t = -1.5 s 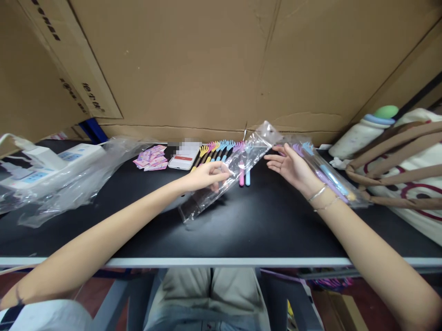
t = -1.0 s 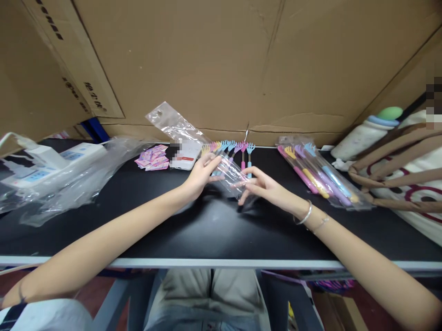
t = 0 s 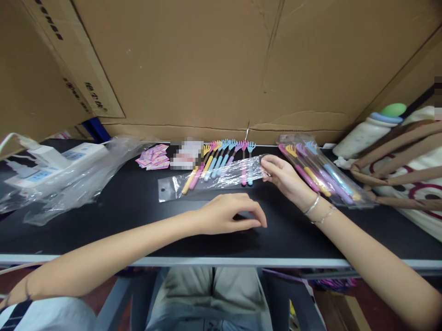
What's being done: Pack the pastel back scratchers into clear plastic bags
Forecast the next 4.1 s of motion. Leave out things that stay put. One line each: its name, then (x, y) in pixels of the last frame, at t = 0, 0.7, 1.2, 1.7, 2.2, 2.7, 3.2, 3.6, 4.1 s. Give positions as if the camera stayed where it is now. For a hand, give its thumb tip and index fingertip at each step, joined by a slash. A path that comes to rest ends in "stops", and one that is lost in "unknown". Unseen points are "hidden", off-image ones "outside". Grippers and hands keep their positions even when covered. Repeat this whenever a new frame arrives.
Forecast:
clear plastic bag with hang tab: (214, 178) (207, 179) (204, 180) (201, 181) (201, 181) (203, 182) (200, 182) (201, 182) (203, 179)
left hand: (260, 222)/(263, 224) (237, 187)/(242, 167) (235, 185)/(239, 167) (237, 183)/(239, 169) (238, 185)/(241, 171) (238, 187)/(243, 175) (237, 191)/(243, 176) (228, 193)/(234, 171) (221, 188)/(224, 172)
right hand: (260, 162)/(261, 163) (248, 175)/(247, 171) (252, 171)/(247, 165) (249, 175)/(238, 176) (243, 192)/(231, 181) (239, 194)/(227, 184) (240, 186)/(239, 199) (244, 180)/(237, 194) (246, 178)/(233, 185)

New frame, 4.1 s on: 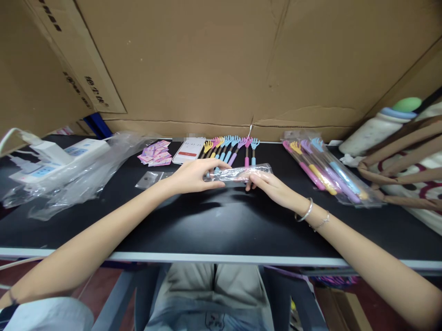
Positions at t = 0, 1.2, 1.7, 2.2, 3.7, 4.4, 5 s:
light blue back scratcher: (253, 159) (253, 159) (253, 159) (253, 159) (283, 137) (277, 145) (270, 155)
right hand: (250, 175)/(236, 182) (250, 177)/(238, 183) (247, 182)/(241, 181) (253, 176)/(252, 170) (287, 146)/(287, 143) (274, 153)/(276, 156) (269, 156)/(271, 161)

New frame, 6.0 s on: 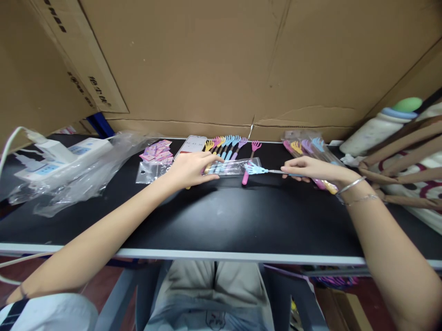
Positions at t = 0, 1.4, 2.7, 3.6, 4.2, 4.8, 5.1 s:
light blue back scratcher: (276, 172) (255, 179) (247, 177) (245, 176) (241, 180) (243, 174) (244, 173)
left hand: (218, 176)/(220, 162) (223, 182)/(227, 169) (221, 184)/(228, 169) (224, 183)/(229, 169) (226, 183)/(232, 175) (222, 185)/(228, 161) (218, 179)/(222, 160)
right hand: (280, 172)/(288, 179) (267, 185)/(265, 182) (263, 181)/(261, 178) (259, 180)/(256, 177) (253, 183)/(251, 181) (257, 179)/(254, 177) (258, 178)/(257, 175)

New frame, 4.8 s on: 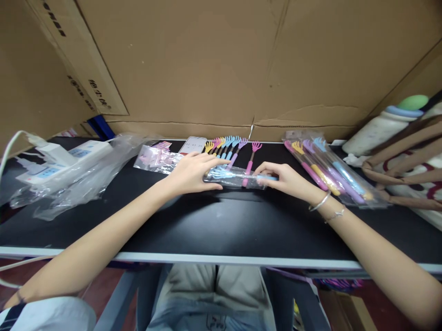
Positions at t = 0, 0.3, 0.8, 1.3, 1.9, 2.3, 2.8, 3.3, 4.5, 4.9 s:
clear plastic bag with hang tab: (204, 169) (207, 170) (208, 174) (209, 170) (208, 174) (208, 171) (208, 174) (209, 176) (213, 181) (218, 185)
light blue back scratcher: (243, 176) (244, 175) (243, 177) (246, 175) (243, 176) (244, 173) (240, 173) (231, 178) (220, 181) (217, 183)
left hand: (222, 187)/(227, 163) (217, 180)/(222, 162) (222, 184)/(226, 168) (218, 178)/(220, 165) (221, 182)/(226, 170) (217, 178)/(222, 167) (218, 179)/(224, 170) (218, 181)/(225, 173) (219, 185)/(224, 178) (223, 190)/(227, 181)
right hand: (257, 181)/(255, 178) (259, 180)/(257, 177) (257, 183)/(257, 176) (265, 183)/(266, 180) (258, 182)/(259, 178) (266, 178)/(260, 171) (258, 176)/(259, 172) (256, 181)/(257, 175) (262, 188)/(251, 183) (260, 190)/(249, 183)

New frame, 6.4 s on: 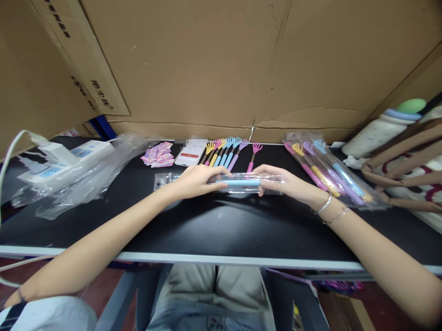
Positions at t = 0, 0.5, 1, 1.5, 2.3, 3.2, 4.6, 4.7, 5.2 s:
clear plastic bag with hang tab: (221, 182) (220, 178) (240, 171) (239, 189) (233, 194) (229, 190) (227, 179) stops
light blue back scratcher: (217, 182) (218, 177) (238, 169) (237, 182) (229, 188) (226, 183) (226, 178) stops
left hand: (227, 185)/(229, 178) (228, 183)/(227, 175) (241, 171)/(240, 167) (235, 179)/(237, 176) (229, 183)/(226, 184) (226, 217)/(227, 206) (226, 201)/(219, 203) (225, 201)/(218, 202) (225, 200)/(221, 198)
right hand: (258, 182)/(250, 178) (263, 175)/(251, 175) (263, 183)/(247, 164) (245, 196)/(242, 189) (240, 200)/(237, 200) (242, 212)/(236, 211) (238, 201)/(244, 201) (237, 201)/(242, 199) (236, 199)/(239, 198)

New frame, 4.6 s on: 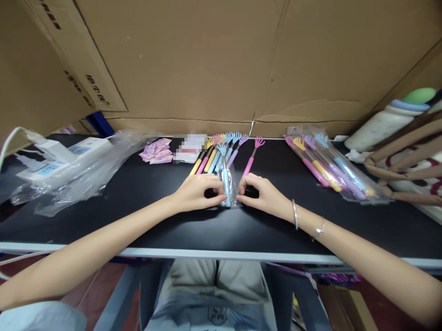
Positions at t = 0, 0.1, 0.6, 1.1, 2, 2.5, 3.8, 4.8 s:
clear plastic bag with hang tab: (227, 175) (227, 175) (226, 173) (225, 173) (226, 174) (226, 174) (229, 178) (235, 180)
light blue back scratcher: (225, 173) (225, 173) (225, 172) (225, 172) (225, 173) (226, 173) (226, 173) (237, 173)
left hand: (226, 196)/(218, 199) (225, 196)/(217, 197) (224, 196)/(221, 194) (224, 196)/(224, 193) (225, 202)/(220, 194) (227, 204)/(219, 195) (220, 186)/(217, 184) (227, 193)/(238, 181)
right hand: (237, 196)/(244, 196) (237, 196)/(242, 195) (236, 195)/(239, 193) (235, 194)/(233, 196) (234, 201)/(235, 195) (235, 202)/(237, 196) (245, 187)/(244, 189) (241, 187)/(239, 183)

